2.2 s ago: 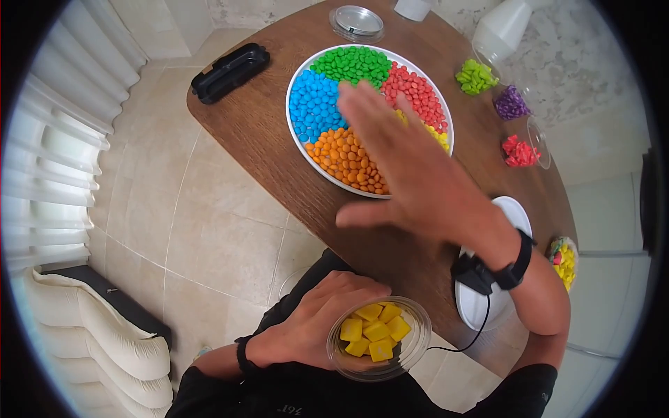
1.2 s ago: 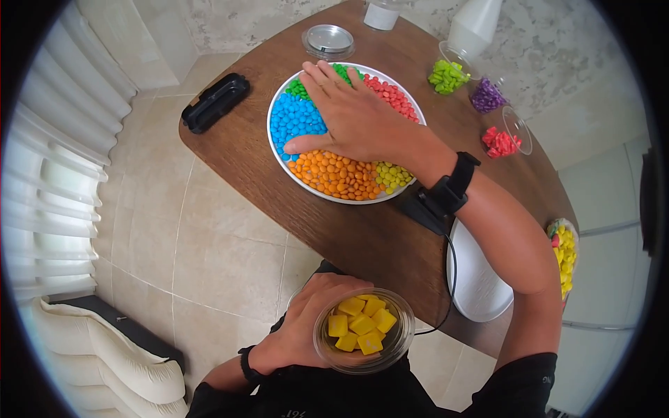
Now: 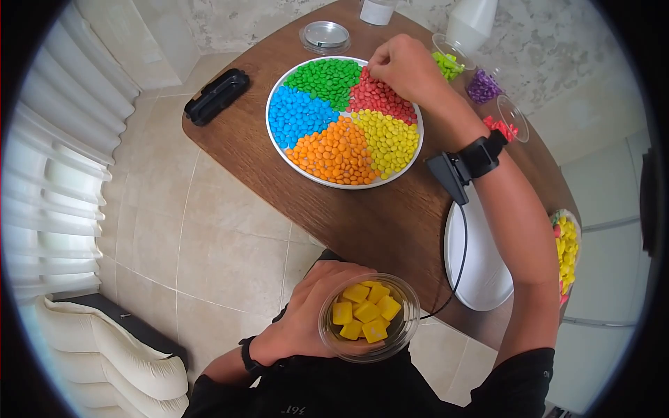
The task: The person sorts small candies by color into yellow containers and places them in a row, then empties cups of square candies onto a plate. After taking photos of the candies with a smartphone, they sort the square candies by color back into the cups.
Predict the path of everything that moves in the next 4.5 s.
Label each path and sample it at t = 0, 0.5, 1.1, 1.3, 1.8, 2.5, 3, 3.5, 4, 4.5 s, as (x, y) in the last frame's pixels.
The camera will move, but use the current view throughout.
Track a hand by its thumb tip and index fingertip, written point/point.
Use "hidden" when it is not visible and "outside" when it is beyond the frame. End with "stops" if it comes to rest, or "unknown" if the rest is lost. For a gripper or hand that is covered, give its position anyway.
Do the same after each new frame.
clear plastic cup: (369, 317) (362, 312) (402, 307) (458, 272) (502, 225) (517, 236) (515, 237) (532, 218) (570, 235) (551, 222)
yellow square candies: (365, 311) (358, 307) (395, 301) (450, 273) (507, 230) (525, 247) (527, 260) (537, 266) stops
left hand: (378, 339)/(371, 272) (374, 335)/(364, 268) (404, 327)/(408, 258) (448, 302)/(464, 228) (477, 239)/(519, 198) (496, 239)/(538, 226) (508, 213)/(534, 227) (517, 199)/(555, 205) (534, 247)/(562, 197) (504, 146)/(486, 85)
right hand: (374, 65)/(373, 67) (362, 71)/(365, 71) (480, 130)/(482, 136) (525, 212)/(521, 218) (513, 253)/(518, 232) (497, 254)/(509, 222) (505, 257)/(507, 234) (508, 256)/(523, 229) (555, 242)/(588, 225) (539, 230)/(571, 217)

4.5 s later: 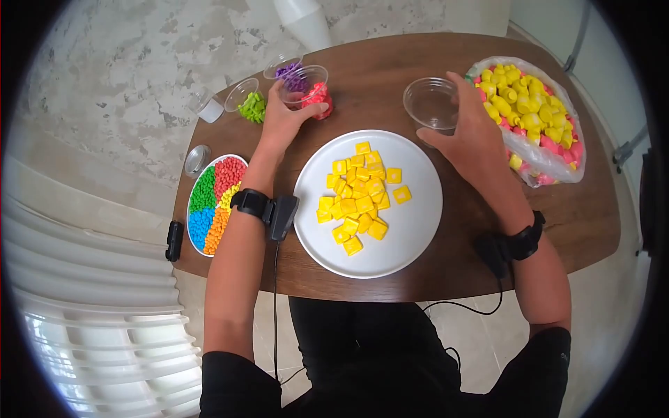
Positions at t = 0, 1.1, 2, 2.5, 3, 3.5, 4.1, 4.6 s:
clear plastic cup: (308, 92) (323, 170) (311, 126) (371, 96) stops
clear plastic cup: (287, 72) (287, 72) (287, 72) (287, 72) (288, 76) (288, 104) (281, 108) (314, 173)
red square candies: (317, 100) (315, 175) (363, 187) stops
purple square candies: (292, 77) (292, 77) (292, 77) (292, 77) (291, 79) (294, 113) (279, 115) (327, 187)
left hand: (325, 106)/(281, 80) (300, 184)/(323, 145) (309, 151)/(296, 104) (365, 127)/(347, 82) (301, 94)/(283, 82) (295, 130)/(253, 102) (302, 128)/(278, 104) (297, 191)/(315, 142)
right hand: (428, 130)/(452, 73) (418, 137)/(441, 77) (421, 136)/(441, 78) (419, 138)/(440, 77) (419, 139)/(440, 78) (417, 138)/(439, 78) stops

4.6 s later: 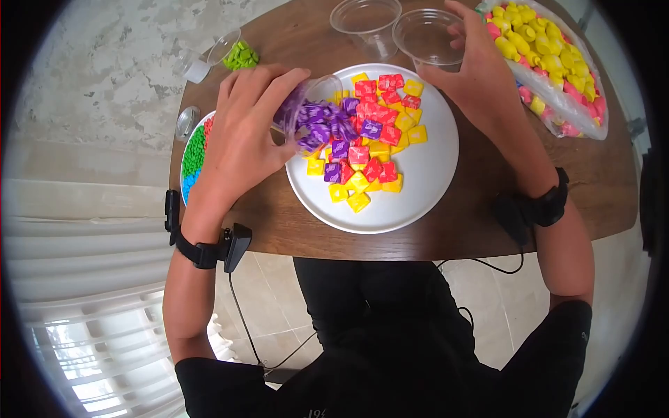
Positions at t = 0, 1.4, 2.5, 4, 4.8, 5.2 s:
clear plastic cup: (430, 40) (430, 43) (438, 44) (428, 42) (434, 42) (445, 51)
clear plastic cup: (310, 113) (299, 61) (320, 42) stops
clear plastic cup: (233, 51) (233, 51) (233, 51) (313, 110) (327, 121) (293, 105)
purple square candies: (327, 127) (364, 143) stops
green square candies: (240, 56) (240, 56) (240, 56) (325, 116) (355, 130) (351, 143)
left hand: (292, 135)/(308, 76) (292, 93)/(289, 30) (224, 57)/(176, 64) (301, 137)/(316, 73) (270, 131)/(337, 80) (255, 124)/(300, 61)
right hand: (429, 62)/(454, 6) (429, 66)/(447, 7) (428, 70)/(450, 8) (431, 68)/(461, 3) (429, 69)/outside (367, 138)/(342, 78)

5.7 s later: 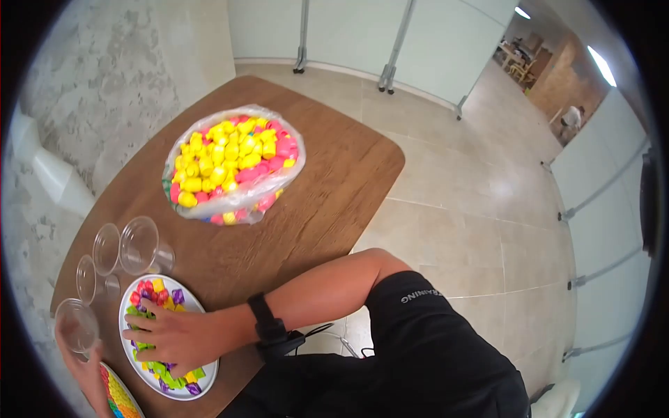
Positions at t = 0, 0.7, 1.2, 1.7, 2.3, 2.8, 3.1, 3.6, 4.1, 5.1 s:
clear plastic cup: (77, 326) (85, 303) stops
green square candies: (152, 340) (155, 340) (151, 348) (155, 351) (153, 342) (159, 341) (157, 337) (161, 339) (164, 337) (154, 354)
left hand: (91, 346)/(61, 316) (94, 303)/(84, 301) (91, 313)/(72, 330) (185, 366)/(128, 338) (188, 367)/(131, 341) (182, 367)/(131, 341) (181, 361)/(128, 332) (188, 378)/(127, 344) (193, 376)/(135, 341) outside
right hand: (175, 376)/(141, 356) (184, 375)/(138, 348) (172, 363)/(135, 335) (164, 355)/(146, 342) (166, 336)/(158, 334) (169, 348)/(156, 340) (168, 347)/(155, 342) (157, 343)/(128, 302) (154, 342)/(127, 303) (132, 303)/(146, 306)

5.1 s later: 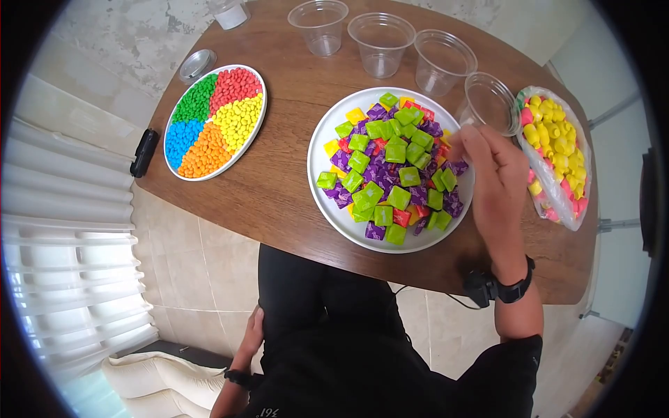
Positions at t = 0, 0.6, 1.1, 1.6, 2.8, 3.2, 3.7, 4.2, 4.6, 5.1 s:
left hand: (262, 308)/(263, 298) (265, 348)/(269, 341) (262, 341)/(263, 338) (263, 352)/(262, 348) (269, 356)/(268, 353) (266, 358)/(265, 355) (256, 355)/(258, 351) (261, 326)/(264, 325) (269, 339)/(267, 328) (272, 341)/(264, 321)
right hand: (468, 134)/(457, 148) (463, 168)/(467, 197) (436, 176)/(441, 200) (393, 293)/(432, 296) (269, 350)/(267, 341) (269, 355)/(264, 342) (262, 354)/(258, 345) (269, 366)/(270, 355) (248, 348)/(258, 340) (224, 322)/(245, 319)

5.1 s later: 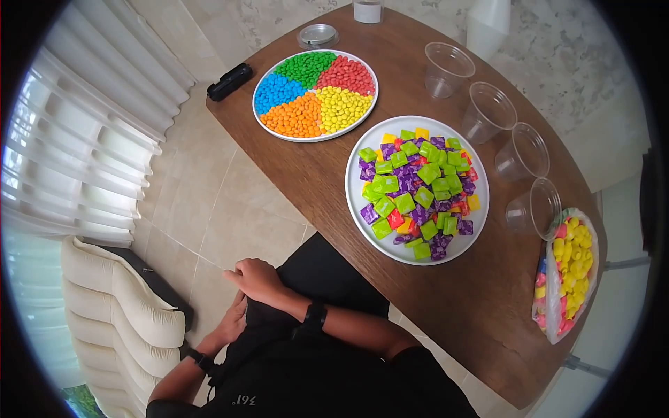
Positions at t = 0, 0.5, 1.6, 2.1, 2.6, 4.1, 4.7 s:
left hand: (256, 311)/(258, 290) (257, 297)/(261, 281) unknown

